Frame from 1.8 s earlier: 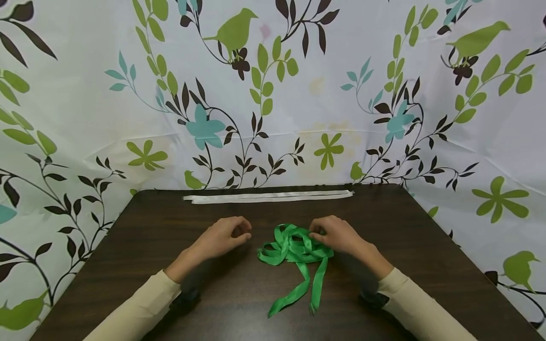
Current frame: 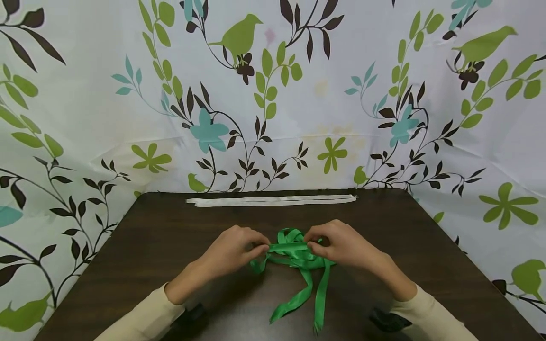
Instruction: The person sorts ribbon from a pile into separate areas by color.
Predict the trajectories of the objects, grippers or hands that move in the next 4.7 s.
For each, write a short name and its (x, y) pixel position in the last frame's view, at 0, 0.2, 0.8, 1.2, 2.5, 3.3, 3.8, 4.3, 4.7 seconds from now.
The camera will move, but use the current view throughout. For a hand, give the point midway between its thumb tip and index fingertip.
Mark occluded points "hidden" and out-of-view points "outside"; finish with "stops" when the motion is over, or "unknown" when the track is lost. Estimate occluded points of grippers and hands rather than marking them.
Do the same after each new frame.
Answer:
green satin ribbon: (288, 248) (292, 244) (292, 227) (293, 219) (279, 213) (269, 215) (269, 215) (270, 210) (269, 215)
left hand: (266, 252) (264, 250) (249, 235) (238, 226) (205, 215) (186, 213) (180, 213) stops
right hand: (305, 249) (312, 244) (333, 226) (343, 216) (348, 213) (351, 216) (357, 212) stops

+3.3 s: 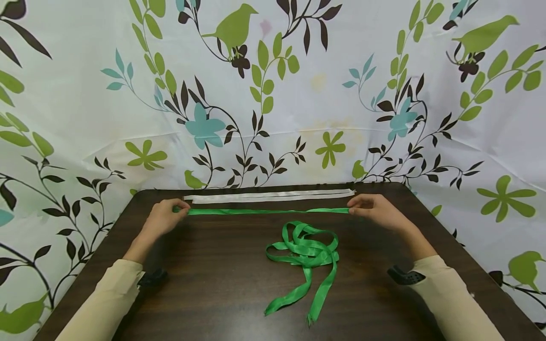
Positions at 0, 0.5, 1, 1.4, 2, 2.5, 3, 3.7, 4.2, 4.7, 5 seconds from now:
left hand: (183, 210) (177, 210) (176, 210) (176, 212) (180, 218) (178, 213) (178, 203) (191, 194) (199, 198) (207, 205) (214, 211)
right hand: (350, 210) (356, 207) (357, 204) (356, 206) (357, 216) (359, 217) (360, 205) (332, 220) (312, 246) (311, 251) (311, 263)

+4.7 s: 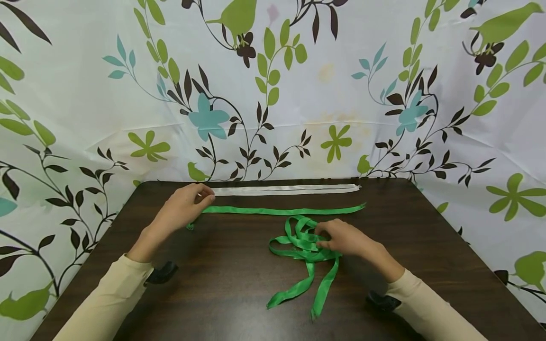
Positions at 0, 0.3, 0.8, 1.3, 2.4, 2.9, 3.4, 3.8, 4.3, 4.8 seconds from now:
green satin ribbon: (317, 249) (319, 258) (319, 260) (305, 263) (285, 234) (282, 233) (286, 225) (289, 221) (283, 213) (283, 212)
left hand: (210, 198) (217, 204) (246, 225) (276, 247) (258, 248) (239, 245) (214, 234) (200, 226) (190, 221) (183, 221)
right hand: (314, 246) (314, 258) (309, 251) (291, 261) (310, 236) (341, 231) (363, 228) (375, 223) (388, 209) (389, 210)

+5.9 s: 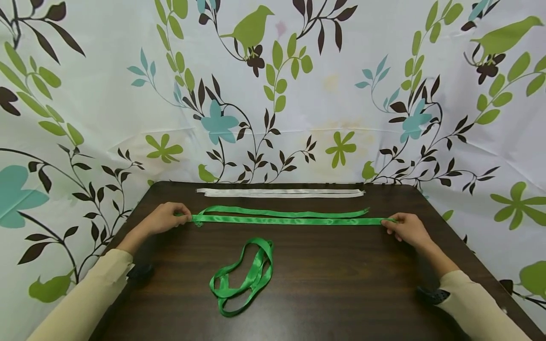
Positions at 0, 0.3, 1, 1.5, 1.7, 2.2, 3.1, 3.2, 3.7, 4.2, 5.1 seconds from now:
green satin ribbon: (287, 221) (284, 219) (279, 221) (269, 218) stops
green satin ribbon: (248, 278) (248, 278) (248, 278) (248, 278) (248, 278) (248, 278) (248, 278) (248, 278) (248, 276) (250, 270) (255, 249)
left hand: (185, 220) (185, 218) (178, 214) (183, 214) (185, 220) (199, 227) (236, 250) (236, 257) (232, 262) (242, 260) (245, 264)
right hand: (386, 226) (386, 223) (388, 221) (388, 221) (388, 220) (385, 217) (337, 214) (332, 215) (306, 223) (265, 239) (264, 248)

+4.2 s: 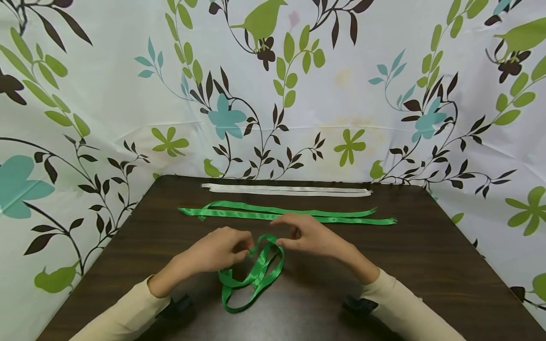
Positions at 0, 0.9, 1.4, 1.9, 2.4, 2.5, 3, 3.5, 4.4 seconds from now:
green satin ribbon: (255, 268) (262, 247) (265, 237) (264, 227) (267, 217) (267, 216) (268, 208) (275, 208) (280, 208)
left hand: (247, 258) (250, 263) (243, 255) (232, 239) (219, 225) (216, 222) (199, 211) (192, 205) (180, 201)
right hand: (271, 237) (270, 247) (281, 235) (289, 226) (298, 217) (299, 217) (308, 214) (320, 213) (348, 212)

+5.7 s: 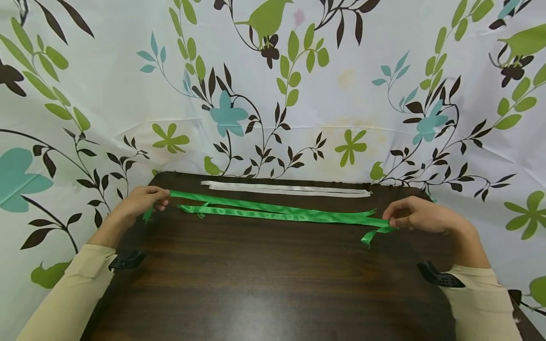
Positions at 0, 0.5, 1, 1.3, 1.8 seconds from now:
green satin ribbon: (280, 209) (281, 211) (285, 215) (288, 218) (291, 223)
left hand: (163, 195) (157, 195) (159, 202) (161, 208) (162, 209)
right hand: (389, 224) (401, 226) (408, 224) (412, 224) (422, 233)

